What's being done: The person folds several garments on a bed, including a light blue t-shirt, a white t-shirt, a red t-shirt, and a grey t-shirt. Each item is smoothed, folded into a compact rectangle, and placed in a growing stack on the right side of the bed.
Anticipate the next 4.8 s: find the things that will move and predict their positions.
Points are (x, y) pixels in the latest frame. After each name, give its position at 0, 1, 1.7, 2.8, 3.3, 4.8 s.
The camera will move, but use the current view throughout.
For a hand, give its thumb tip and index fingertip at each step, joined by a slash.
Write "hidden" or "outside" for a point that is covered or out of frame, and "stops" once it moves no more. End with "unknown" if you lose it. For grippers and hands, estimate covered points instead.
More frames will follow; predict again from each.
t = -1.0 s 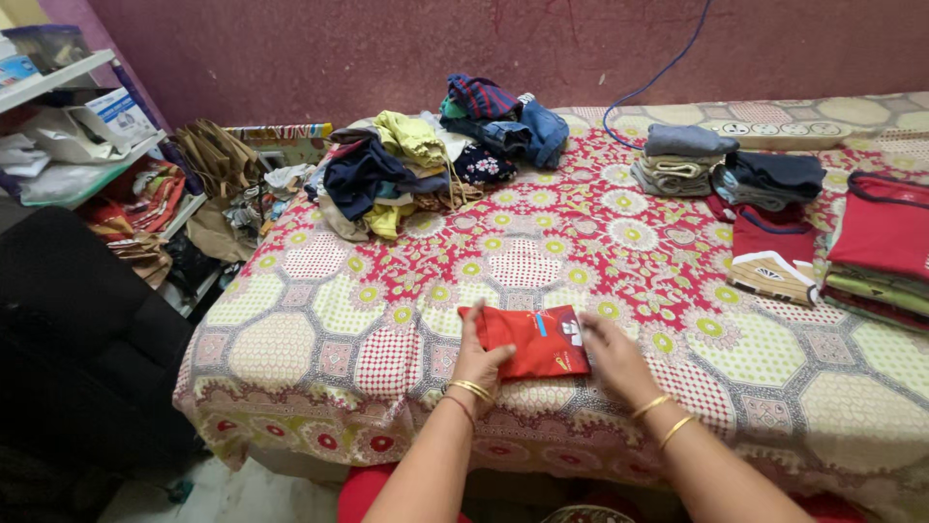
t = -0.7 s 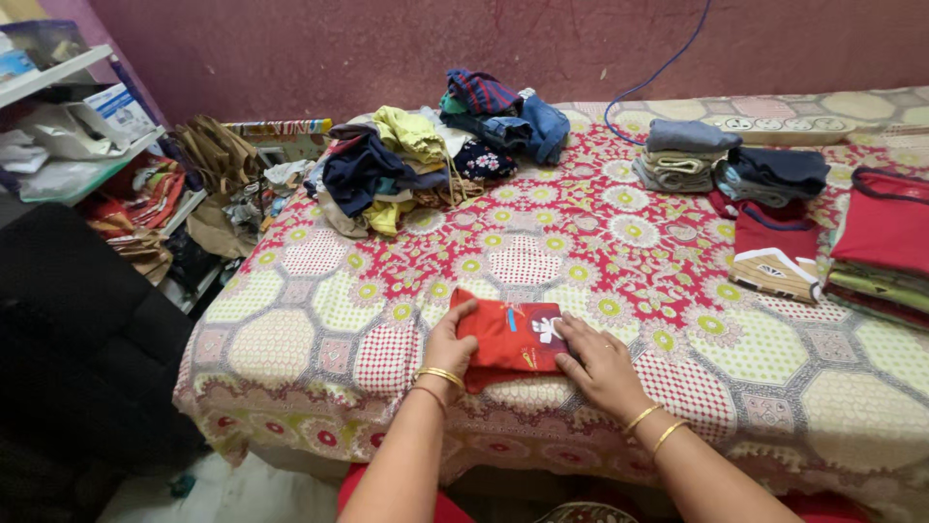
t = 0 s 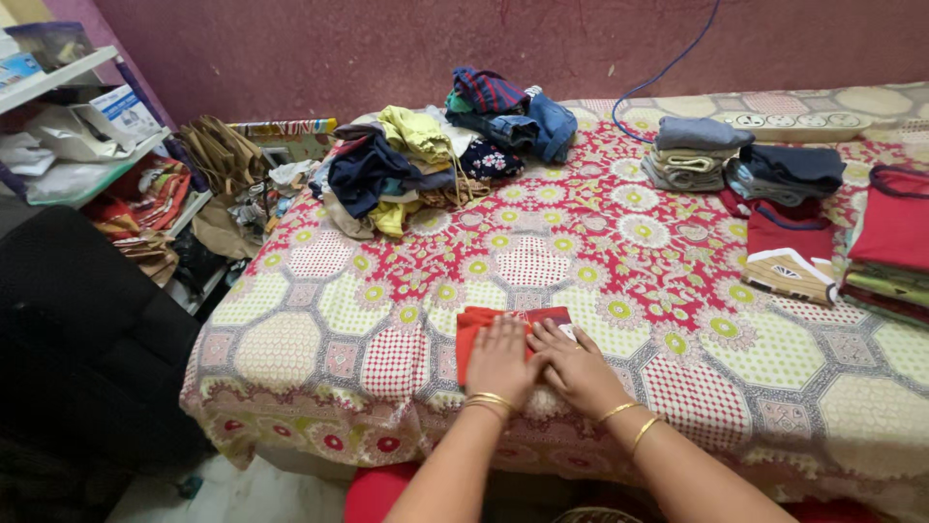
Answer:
red printed t-shirt: (514, 341) (636, 292) (785, 237) (790, 251) stops
yellow-green shorts: (414, 134) (414, 134) (414, 134) (414, 134) (412, 132) (627, 270)
left hand: (544, 348)/(518, 315) (601, 323)/(572, 298) (611, 341)/(591, 303) (483, 287)/(468, 270) (443, 169)/(427, 152) (558, 295)/(548, 260)
right hand: (544, 366)/(534, 337) (650, 265)/(650, 258) (785, 264)/(778, 258) (542, 312)/(558, 283) (548, 302)/(548, 277) (623, 193)/(625, 170)

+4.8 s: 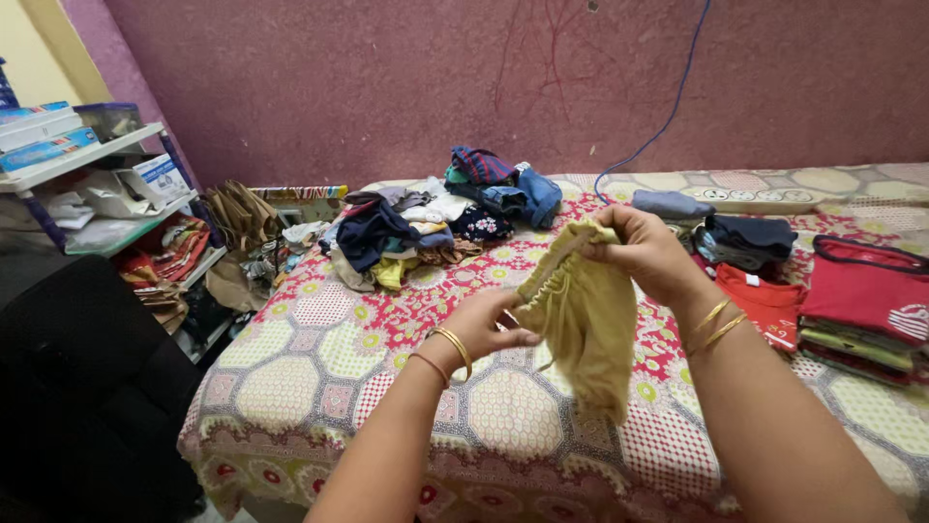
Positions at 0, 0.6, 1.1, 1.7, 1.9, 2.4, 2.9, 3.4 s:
yellow-green shorts: (585, 312) (556, 335) (560, 314) (593, 338) (582, 319) (567, 387) (538, 359) (595, 354)
left hand: (536, 339)/(527, 307) (530, 280)/(518, 262) (561, 252)/(551, 242) (561, 326)/(551, 288) (561, 300)/(558, 295) (536, 416)/(540, 403) (532, 397)/(516, 379) (573, 372)/(560, 343)
right hand: (587, 251)/(589, 232) (620, 294)/(619, 280) (574, 250)/(585, 242) (595, 273)/(580, 257) (600, 262)/(594, 252) (605, 427)/(600, 418) (543, 373)/(550, 342) (598, 362)/(598, 366)

